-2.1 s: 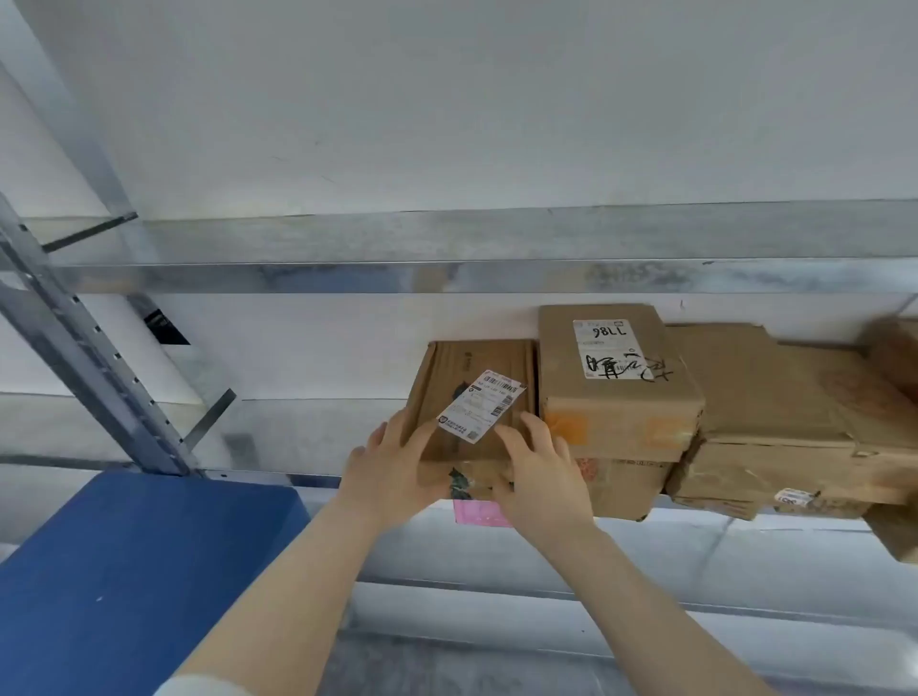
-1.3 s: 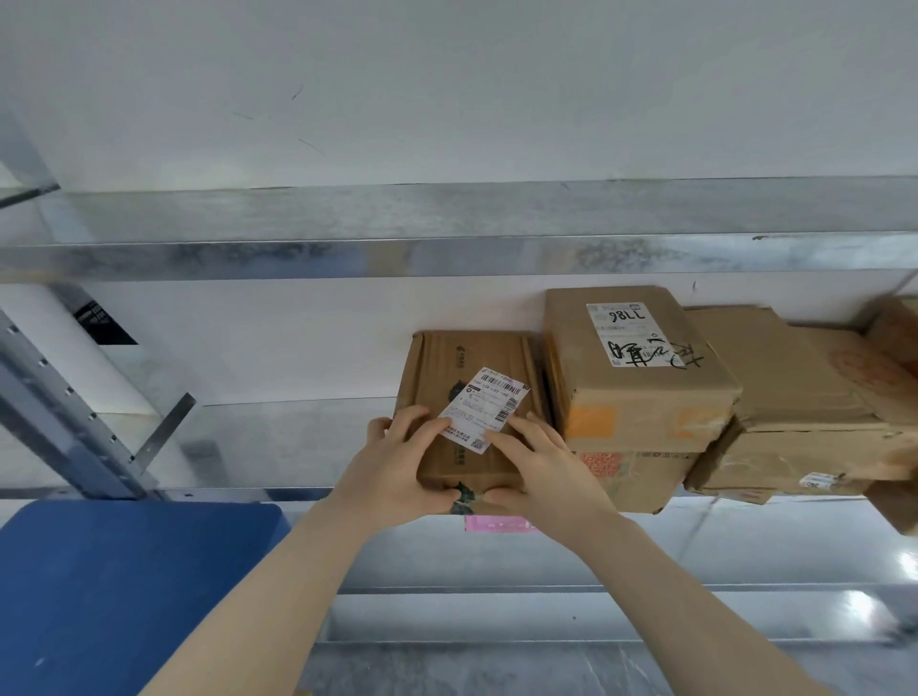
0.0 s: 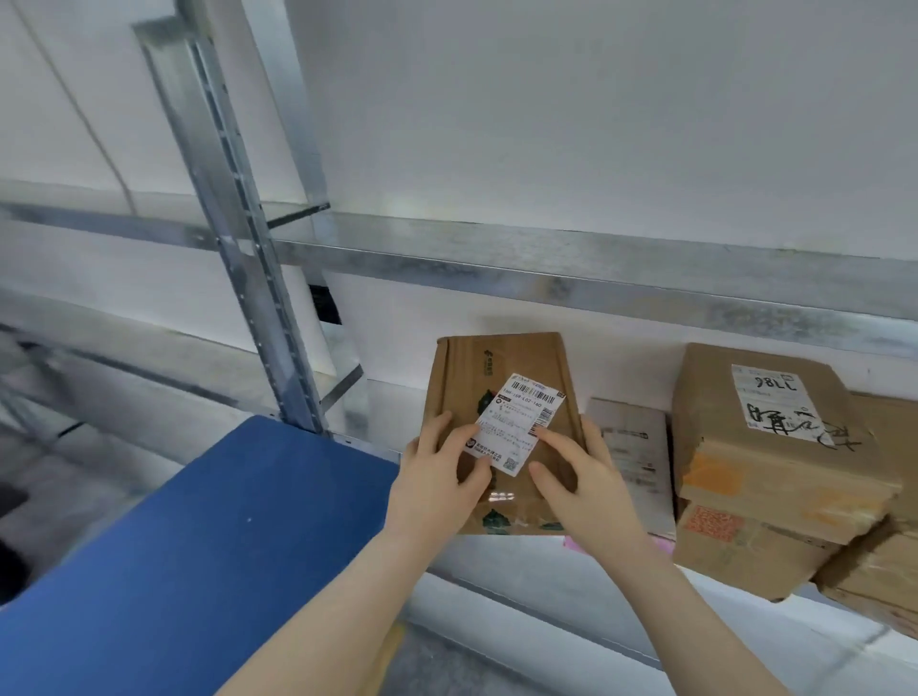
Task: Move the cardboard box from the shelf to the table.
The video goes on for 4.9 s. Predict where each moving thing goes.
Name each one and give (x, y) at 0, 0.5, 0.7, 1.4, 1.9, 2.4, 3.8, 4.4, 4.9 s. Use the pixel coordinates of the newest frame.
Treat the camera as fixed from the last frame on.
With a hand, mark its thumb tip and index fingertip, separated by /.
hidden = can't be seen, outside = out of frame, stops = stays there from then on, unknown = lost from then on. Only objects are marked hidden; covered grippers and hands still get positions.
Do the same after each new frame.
flat cardboard box with diagonal label: (502, 431) outside outside outside stops
cardboard box with 7786 label and orange tape: (777, 438) (777, 438) (777, 438) (777, 438) (777, 438) (774, 434) outside outside outside
left hand: (488, 455)/(480, 421) outside outside outside (553, 557)/(537, 499) (780, 402)/(762, 370) outside outside outside
right hand: (534, 462)/(531, 426) outside outside outside (660, 560)/(662, 512) (838, 423)/(840, 396) outside outside (11, 674)/(6, 623)

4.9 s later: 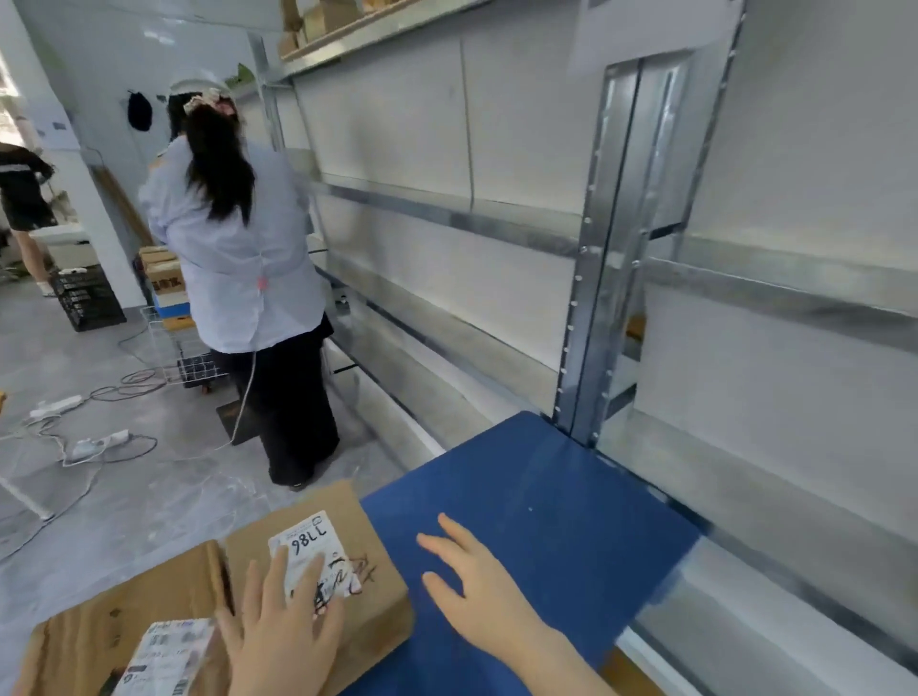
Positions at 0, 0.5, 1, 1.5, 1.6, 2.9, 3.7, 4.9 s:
plain-topped cardboard box: outside outside outside outside outside outside (449, 489) hidden
left hand: (343, 588)/(327, 554) outside outside outside outside outside (443, 494)/(425, 459) (871, 597)/(866, 542)
right hand: (426, 573)/(419, 529) outside unknown

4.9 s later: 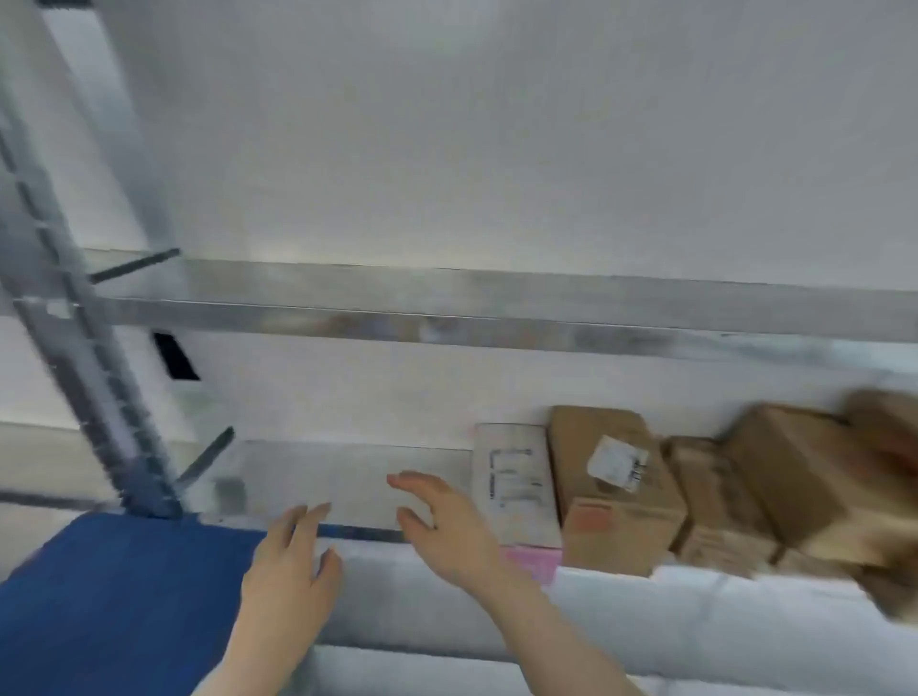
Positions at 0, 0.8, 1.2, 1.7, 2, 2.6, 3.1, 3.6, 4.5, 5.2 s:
cardboard box with round red stamp: (818, 481) (818, 481) (819, 468) (807, 469) (793, 467) (790, 460) (760, 431) (326, 559) outside outside
left hand: (325, 554)/(320, 506) outside/(914, 442) (822, 446)/(812, 420) (815, 461)/(798, 441) (799, 455)/(785, 435) (798, 451)/(787, 432) (769, 433)/(748, 406) (307, 600)/(281, 543) outside outside
right hand: (398, 510)/(383, 478) outside outside/(913, 394) (860, 451)/(830, 424) (850, 463)/(819, 437) (830, 458)/(809, 436) (806, 423)/(775, 399) (367, 532)/(330, 505) (2, 546)/outside (35, 580)/(0, 566)

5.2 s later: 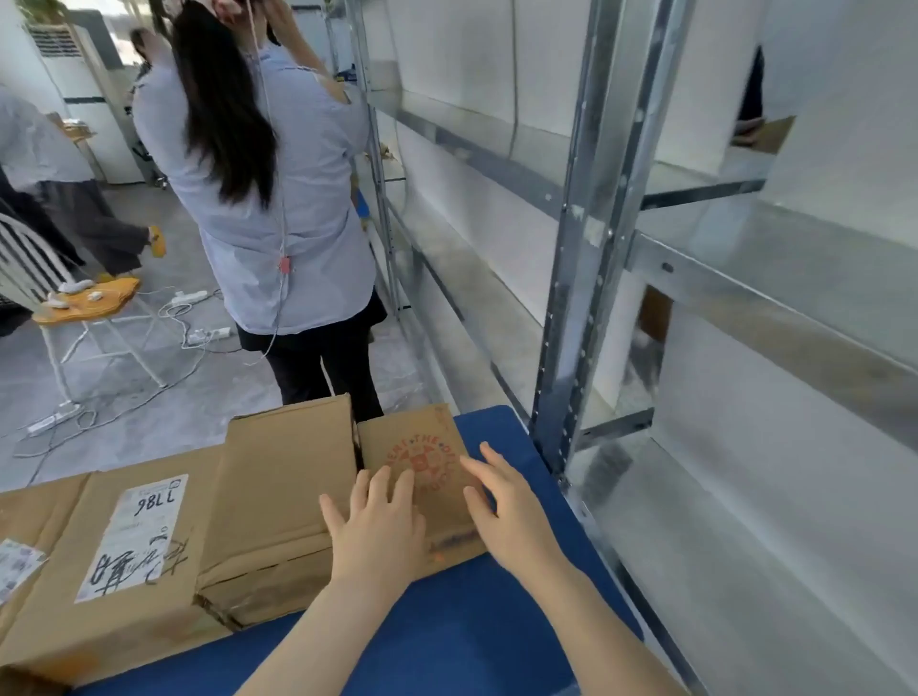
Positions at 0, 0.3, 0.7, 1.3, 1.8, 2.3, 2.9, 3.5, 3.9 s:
narrow taped cardboard box with red print: hidden hidden hidden hidden hidden hidden outside (535, 422) (503, 433)
left hand: (409, 507)/(404, 464) (596, 580)/(602, 524) unknown
right hand: (465, 486)/(458, 452) (713, 648)/(703, 583) unknown

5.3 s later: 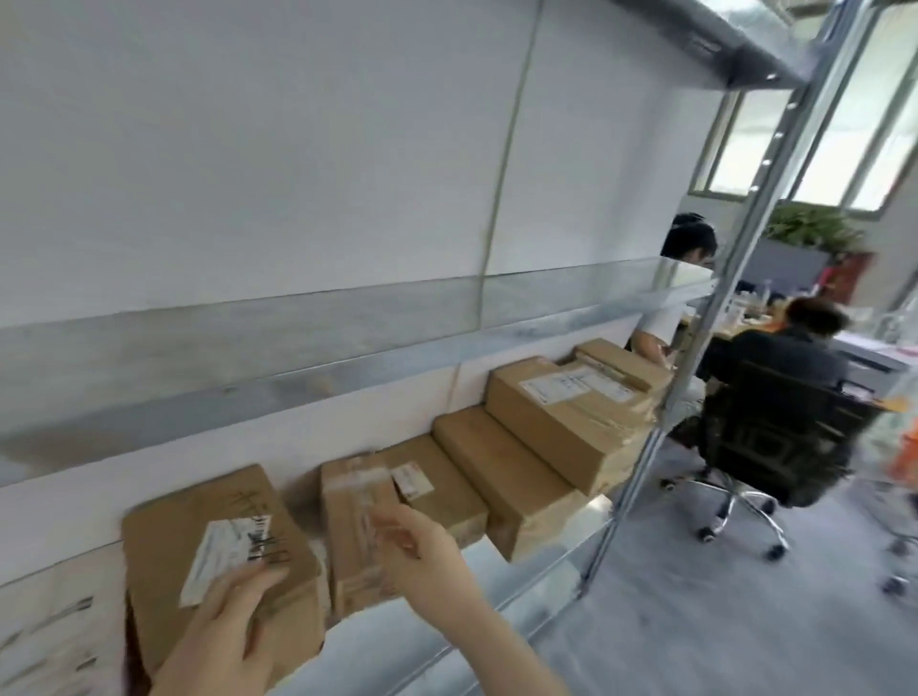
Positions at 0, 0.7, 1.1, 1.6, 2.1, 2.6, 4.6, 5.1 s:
long taped cardboard box with 7786 label: (562, 420) (549, 426) (541, 431) (536, 433) outside hidden hidden hidden
left hand: (282, 637)/(306, 586) (591, 411)/(573, 391) (571, 410)/(554, 392) (568, 425)/(552, 397) outside unknown
right hand: (385, 542)/(361, 515) (606, 394)/(589, 380) (590, 403)/(572, 386) (592, 422)/(573, 395) outside unknown

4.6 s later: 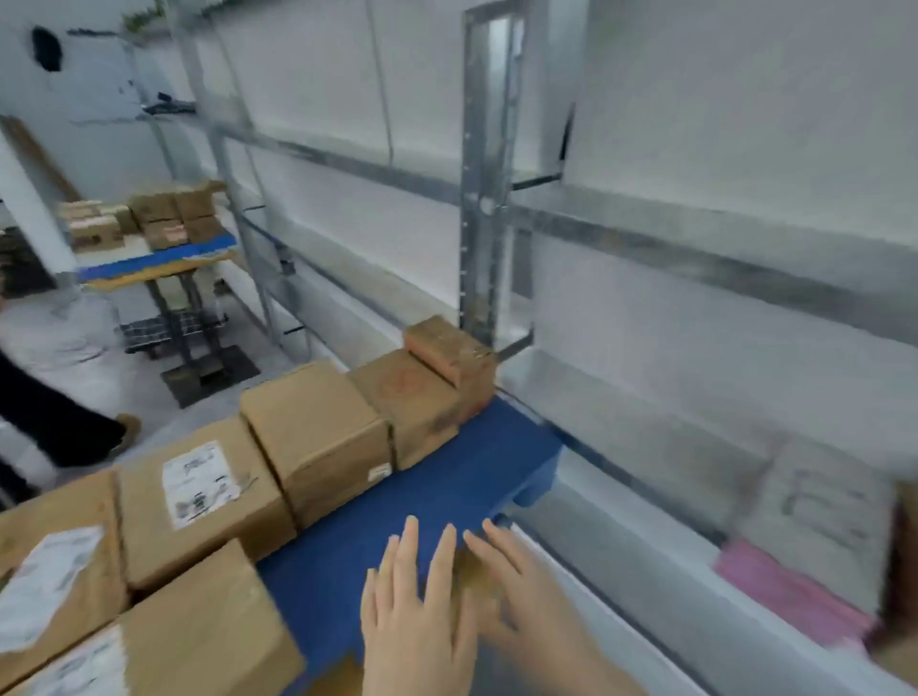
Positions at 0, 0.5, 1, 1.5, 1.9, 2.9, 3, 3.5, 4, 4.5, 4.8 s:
small cardboard box with handwritten shipping label: hidden hidden hidden hidden hidden outside outside outside (403, 545) (384, 539) (380, 541)
left hand: (476, 598)/(464, 555) outside unknown
right hand: (474, 598)/(469, 528) outside unknown

